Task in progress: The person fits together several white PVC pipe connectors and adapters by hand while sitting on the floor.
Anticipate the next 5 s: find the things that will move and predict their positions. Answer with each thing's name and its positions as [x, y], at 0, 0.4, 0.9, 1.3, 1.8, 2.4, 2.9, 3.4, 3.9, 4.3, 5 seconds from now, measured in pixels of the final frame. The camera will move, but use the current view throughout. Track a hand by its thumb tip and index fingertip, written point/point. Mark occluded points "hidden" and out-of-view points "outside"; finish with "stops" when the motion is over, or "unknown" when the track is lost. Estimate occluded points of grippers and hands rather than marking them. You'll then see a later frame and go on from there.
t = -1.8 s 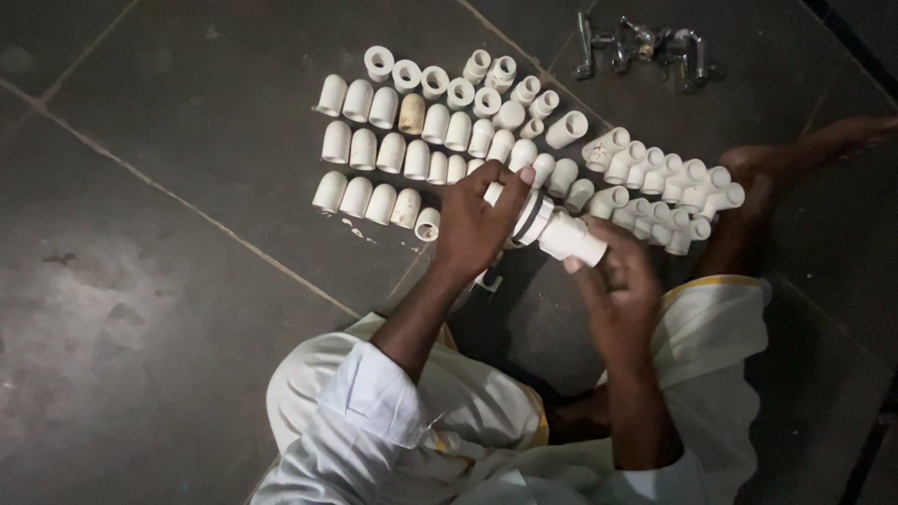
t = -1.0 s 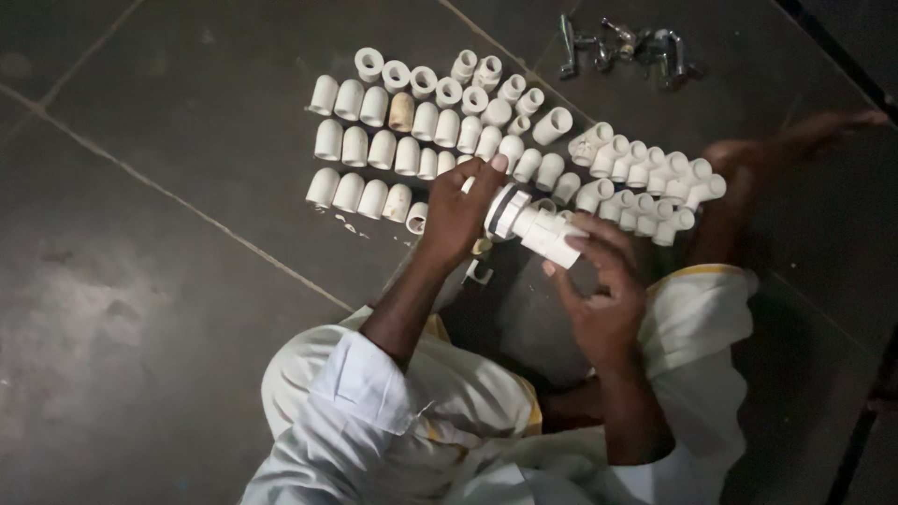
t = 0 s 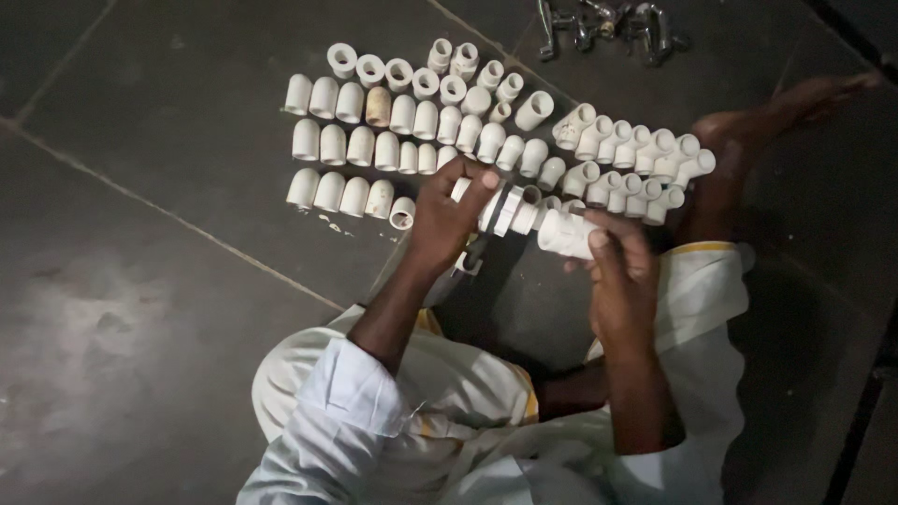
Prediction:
white threaded tank connector with black gasket: [498, 205] [507, 212] [510, 213] [513, 215] [512, 216] [519, 212] [532, 177] [533, 182] [529, 184] [532, 191] [535, 197]
white PVC female threaded adapter: [568, 234] [559, 231] [562, 232] [564, 229] [563, 239] [568, 233] [587, 191] [570, 198] [580, 185] [580, 192] [581, 200]
left hand: [493, 177]/[489, 191] [511, 194]/[500, 195] [519, 199]/[503, 185] [517, 196]/[507, 185] [514, 192]/[513, 193] [522, 201]/[517, 184] [518, 181]/[521, 153] [518, 197]/[521, 166] [517, 202]/[520, 164] [511, 211]/[525, 171] [515, 212]/[535, 174]
right hand: [595, 235]/[590, 216] [568, 252]/[577, 214] [582, 234]/[574, 207] [573, 241]/[592, 203] [591, 238]/[580, 218] [591, 232]/[585, 209] [586, 218]/[601, 174] [582, 210]/[577, 199] [583, 217]/[590, 181] [588, 218]/[591, 189] [592, 212]/[590, 194]

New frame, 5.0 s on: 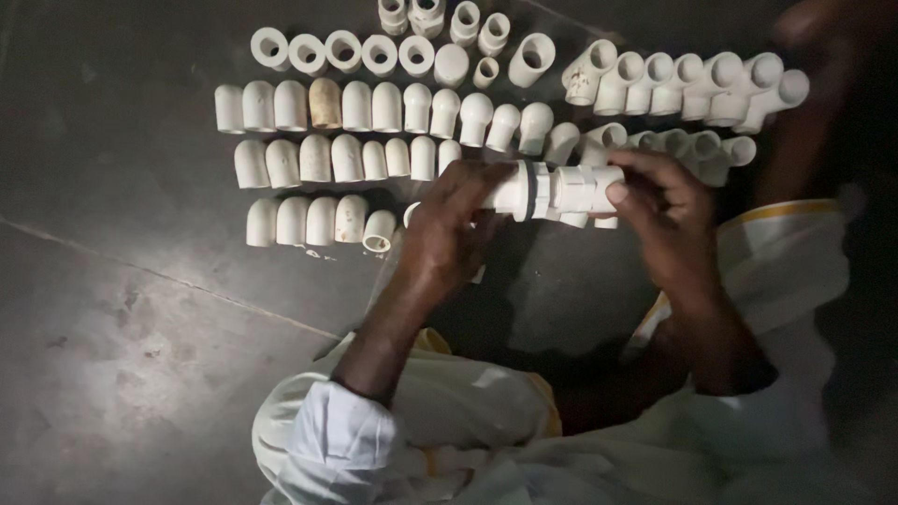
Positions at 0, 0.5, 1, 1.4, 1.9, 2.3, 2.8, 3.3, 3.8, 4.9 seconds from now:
white threaded tank connector with black gasket: [523, 191] [519, 177] [523, 177] [516, 181] [508, 185] [483, 190] [463, 176] [525, 217] [546, 230] [535, 230]
white PVC female threaded adapter: [588, 189] [589, 181] [595, 183] [584, 188] [578, 203] [568, 226] [537, 258] stops
left hand: [502, 209]/[517, 163] [492, 194]/[494, 154] [491, 199]/[491, 149] [481, 180]/[483, 159] [472, 171]/[473, 164] [439, 155]/[427, 194] [417, 148]/[414, 175] [488, 190]/[475, 198] [529, 230]/[522, 198] [513, 196]/[512, 210]
right hand: [612, 193]/[613, 161] [603, 210]/[619, 149] [605, 211]/[621, 156] [598, 218]/[618, 166] [588, 233]/[619, 188] [573, 259]/[601, 215] [541, 280]/[535, 243] [571, 241]/[574, 196] [571, 247]/[566, 197] [557, 271]/[572, 188]

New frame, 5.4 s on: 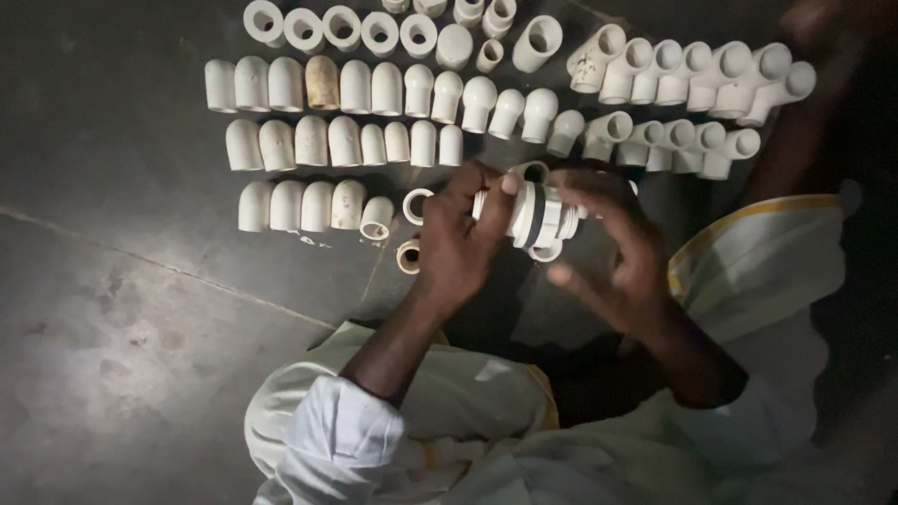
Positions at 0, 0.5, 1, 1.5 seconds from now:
white threaded tank connector with black gasket: [532, 216] [522, 204] stops
right hand: [549, 269]/[566, 194] [549, 277]/[562, 200] [565, 288]/[571, 212] [540, 250]/[551, 189]

